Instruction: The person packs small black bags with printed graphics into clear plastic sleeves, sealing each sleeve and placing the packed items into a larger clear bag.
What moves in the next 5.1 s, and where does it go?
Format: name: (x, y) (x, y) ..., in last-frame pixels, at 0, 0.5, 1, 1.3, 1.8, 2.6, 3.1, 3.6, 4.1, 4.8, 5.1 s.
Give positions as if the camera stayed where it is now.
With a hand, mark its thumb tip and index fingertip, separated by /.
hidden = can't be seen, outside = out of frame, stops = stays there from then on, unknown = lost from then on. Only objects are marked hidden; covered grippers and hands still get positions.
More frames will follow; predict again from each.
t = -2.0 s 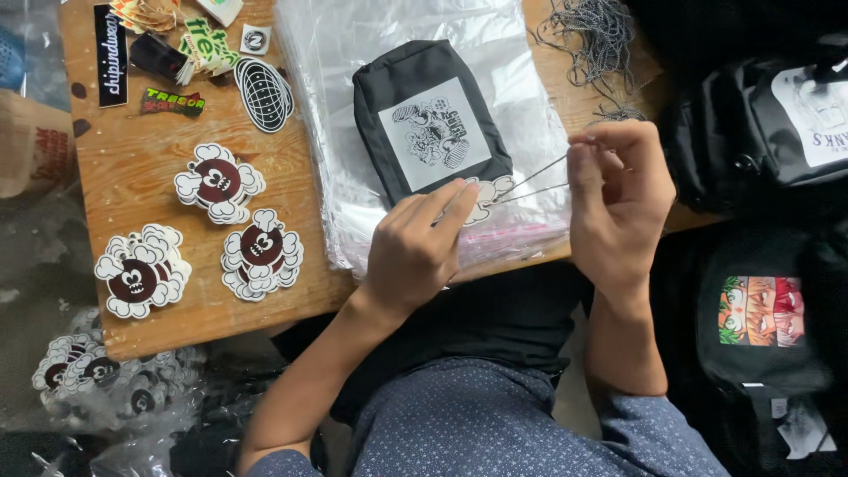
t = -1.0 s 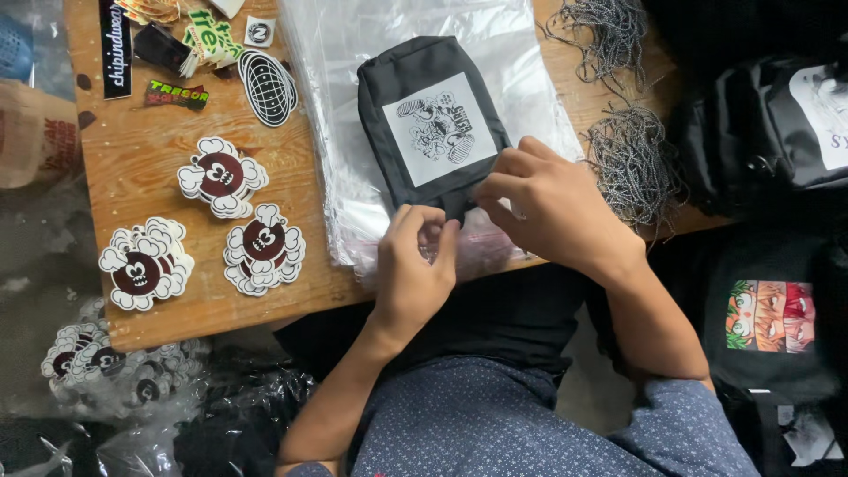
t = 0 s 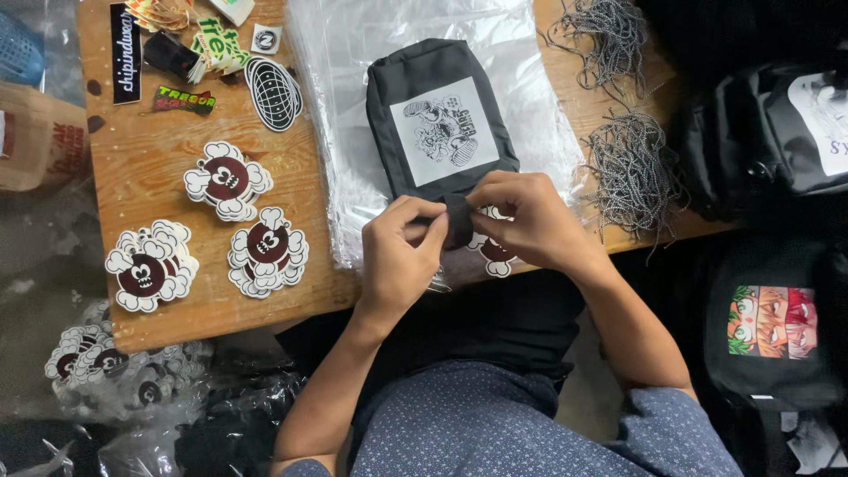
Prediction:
skull-and-crossbones hang tag with string: (496, 244) (491, 244) (489, 238) (483, 239) (482, 240) (478, 243) stops
left hand: (446, 217)/(449, 211) (443, 223)/(446, 217) (429, 196)/(432, 204) (447, 185)/(436, 186) (454, 193)/(454, 193) (462, 203)/(450, 188) (454, 200)/(472, 189) (451, 202)/(448, 215) (464, 213)/(474, 219) (457, 206)/(464, 217) (460, 204)/(460, 218)
right hand: (470, 219)/(466, 217) (463, 218)/(457, 218) (505, 201)/(476, 201) (478, 199)/(467, 185) (465, 185)/(464, 171) (472, 193)/(466, 194) (468, 196)/(466, 190) (476, 195)/(484, 200) (466, 215)/(466, 227) (470, 203)/(466, 205) (471, 200)/(466, 212)

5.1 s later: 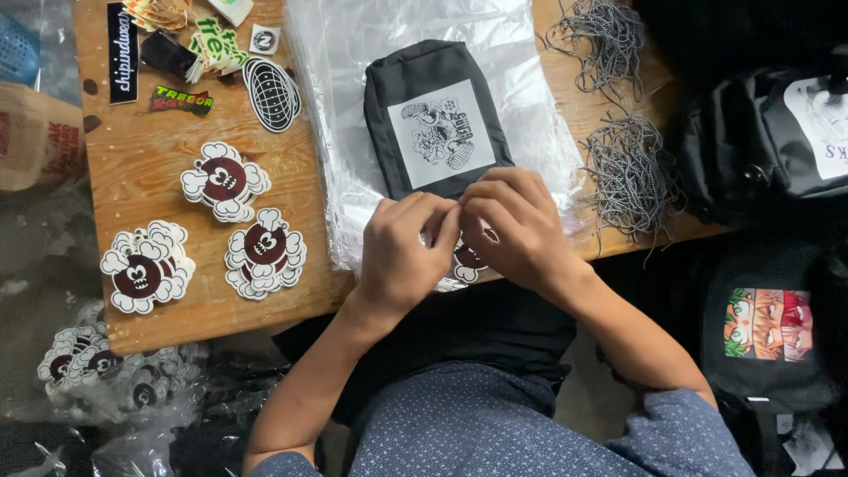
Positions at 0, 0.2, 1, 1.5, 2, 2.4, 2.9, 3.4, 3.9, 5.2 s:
small black pouch with white graphic: (437, 129) (437, 129) (437, 129) (437, 129) (437, 129) (437, 129) (437, 129) (435, 132) (459, 139) (602, 287)
skull-and-crossbones hang tag with string: (473, 249) (475, 248) (474, 247) (475, 244) (473, 241) (477, 242) (467, 142) (445, 140) (468, 148) (631, 294)
left hand: (459, 206)/(459, 219) (461, 205)/(455, 225) (461, 212)/(465, 222) (452, 203)/(451, 211) (446, 209)/(444, 216) (443, 205)/(443, 212) (434, 207)/(431, 175) (424, 160)/(371, 132) (462, 146)/(434, 137) (426, 210)/(420, 215)
right hand: (470, 202)/(465, 213) (479, 208)/(471, 209) (470, 211)/(467, 213) (484, 195)/(481, 196) (484, 205)/(482, 199) (485, 234)/(513, 206) (472, 134)/(478, 85) (464, 151)/(496, 144) (548, 170)/(591, 121) (643, 300)/(650, 264)

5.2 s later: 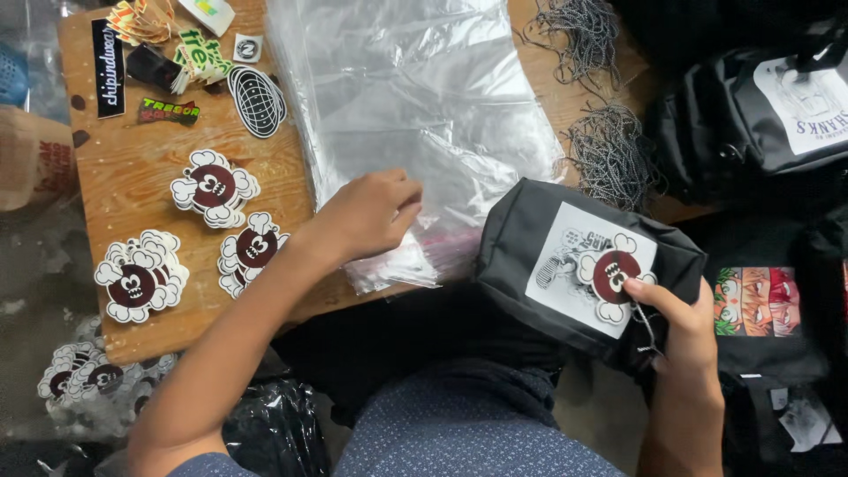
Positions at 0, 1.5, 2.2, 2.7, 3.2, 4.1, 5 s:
small black pouch with white graphic: (588, 272) (445, 126) (428, 39) (466, 36) (477, 16) (467, 30) (448, 65)
skull-and-crossbones hang tag with string: (616, 277) (454, 128) (437, 54) (465, 53) (473, 20) (462, 36) (445, 90)
clear plastic sleeve: (413, 133) (412, 119) (414, 114) (430, 118) (428, 119) (426, 123) (420, 124)
left hand: (414, 206)/(408, 211) (462, 172)/(460, 165) (436, 179)/(471, 177) (390, 196)/(359, 155) (372, 199)/(371, 186) (387, 201)/(372, 189) (357, 246)/(350, 247)
right hand: (628, 282)/(634, 247) (478, 161)/(487, 143) (461, 99)/(456, 97) (467, 100)/(481, 69) (473, 84)/(513, 44) (462, 88)/(496, 62) (516, 191)/(517, 159)

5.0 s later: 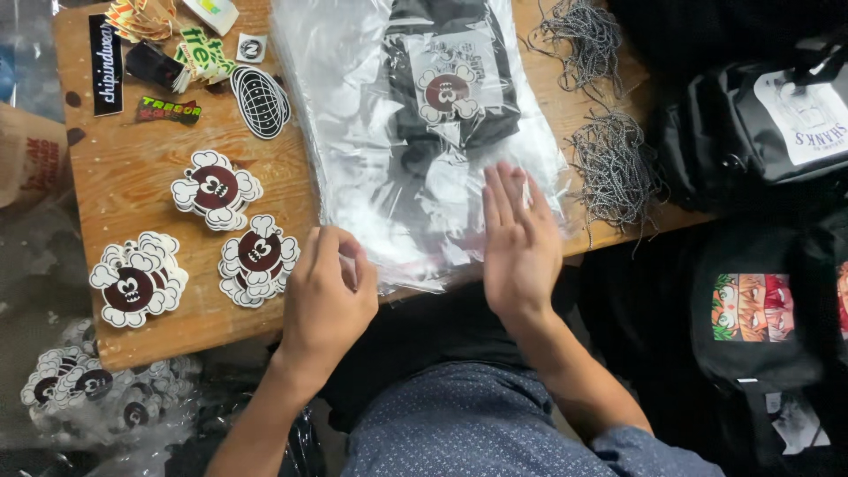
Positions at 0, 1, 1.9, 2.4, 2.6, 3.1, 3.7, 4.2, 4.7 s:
small dark sticker: hidden hidden hidden hidden (112, 43) (427, 135) (539, 220) (568, 254) (506, 248)
left hand: (360, 255)/(353, 256) (432, 162)/(415, 111) (104, 149)/(118, 148) (93, 143)/(110, 145) (96, 132)/(99, 125) (380, 132)/(389, 127) (469, 171)/(476, 159) (426, 245)/(423, 223) (431, 211)/(422, 213)
right hand: (520, 202)/(520, 169) (448, 122)/(462, 104) (193, 81)/(153, 74) (208, 77)/(204, 79) (146, 38)/(153, 47) (459, 140)/(445, 125) (556, 224)/(558, 212) (574, 261)/(582, 250) (530, 263)/(527, 263)

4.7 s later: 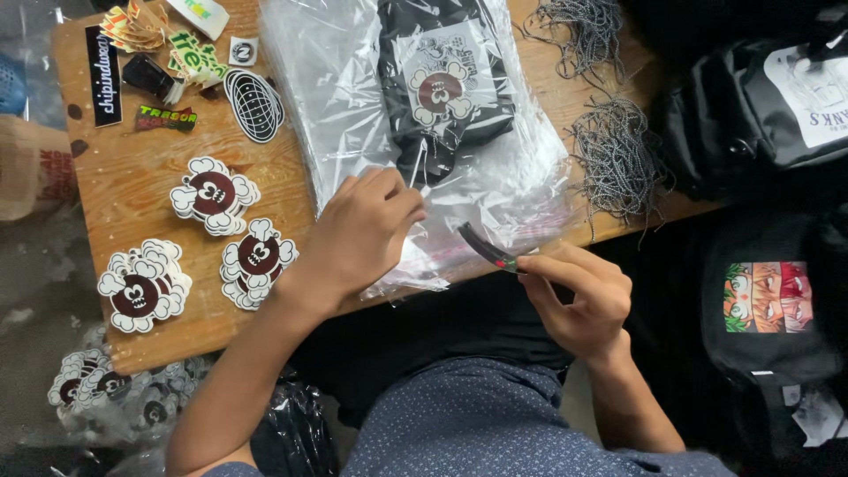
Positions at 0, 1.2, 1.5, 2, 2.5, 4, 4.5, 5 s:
small black pouch with white graphic: (445, 73) (445, 73) (445, 73) (451, 97) (451, 113) (442, 101) (452, 108) (451, 111)
skull-and-crossbones hang tag with string: (440, 93) (440, 93) (440, 93) (446, 117) (447, 139) (444, 126) (448, 133) (445, 138)
clear plastic sleeve: (419, 130) (414, 128) (420, 127) (429, 144) (423, 170) (399, 108) stops
small dark sticker: (489, 249) (466, 89) (466, 89) (475, 117) (476, 136) (466, 130) (474, 138) hidden
left hand: (420, 211)/(411, 213) (379, 234)/(399, 200) (362, 253)/(374, 217) (358, 283)/(370, 256) (374, 314)/(392, 263) (302, 155)/(312, 162) (329, 166)/(324, 170) (336, 151)/(322, 169)
right hand: (518, 263)/(515, 263) (475, 234)/(492, 214) (530, 251)/(535, 222) (588, 249)/(594, 245) (546, 245)/(529, 217) (562, 95)/(545, 113) (573, 114)/(556, 116) (511, 106)/(529, 131)

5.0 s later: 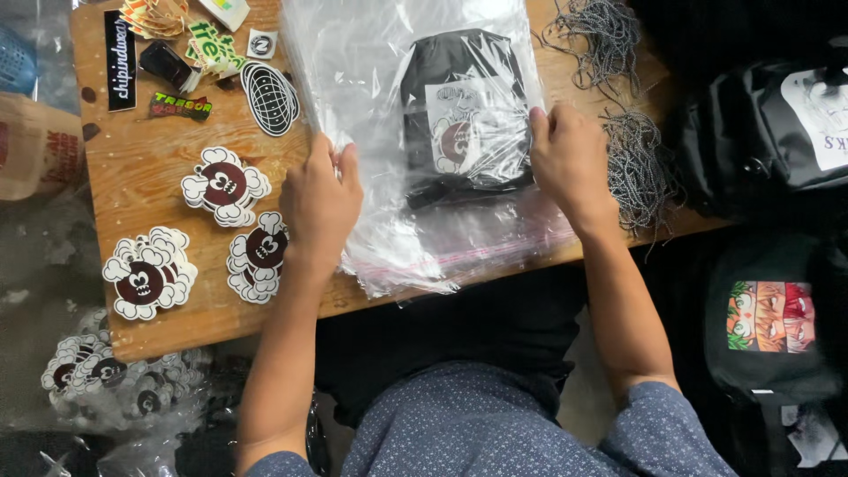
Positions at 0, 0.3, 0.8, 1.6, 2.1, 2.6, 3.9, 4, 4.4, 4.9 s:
small black pouch with white graphic: (468, 115) (467, 113) (466, 116) (468, 115) (463, 103) (562, 21) outside stops
clear plastic sleeve: (424, 109) (423, 108) (421, 110) (426, 110) (420, 98) (515, 28) outside stops
left hand: (354, 148)/(340, 166) (355, 155)/(337, 172) (350, 153)/(337, 173) (402, 223)/(417, 150) (397, 178)/(421, 144) (280, 72)/(258, 27) outside outside outside (208, 451)/(207, 420)
right hand: (530, 114)/(546, 140) (529, 120)/(549, 123) (475, 204)/(485, 133) (487, 210)/(482, 144) (475, 198)/(469, 120) outside outside/(162, 457) outside outside (253, 453)/(235, 426)

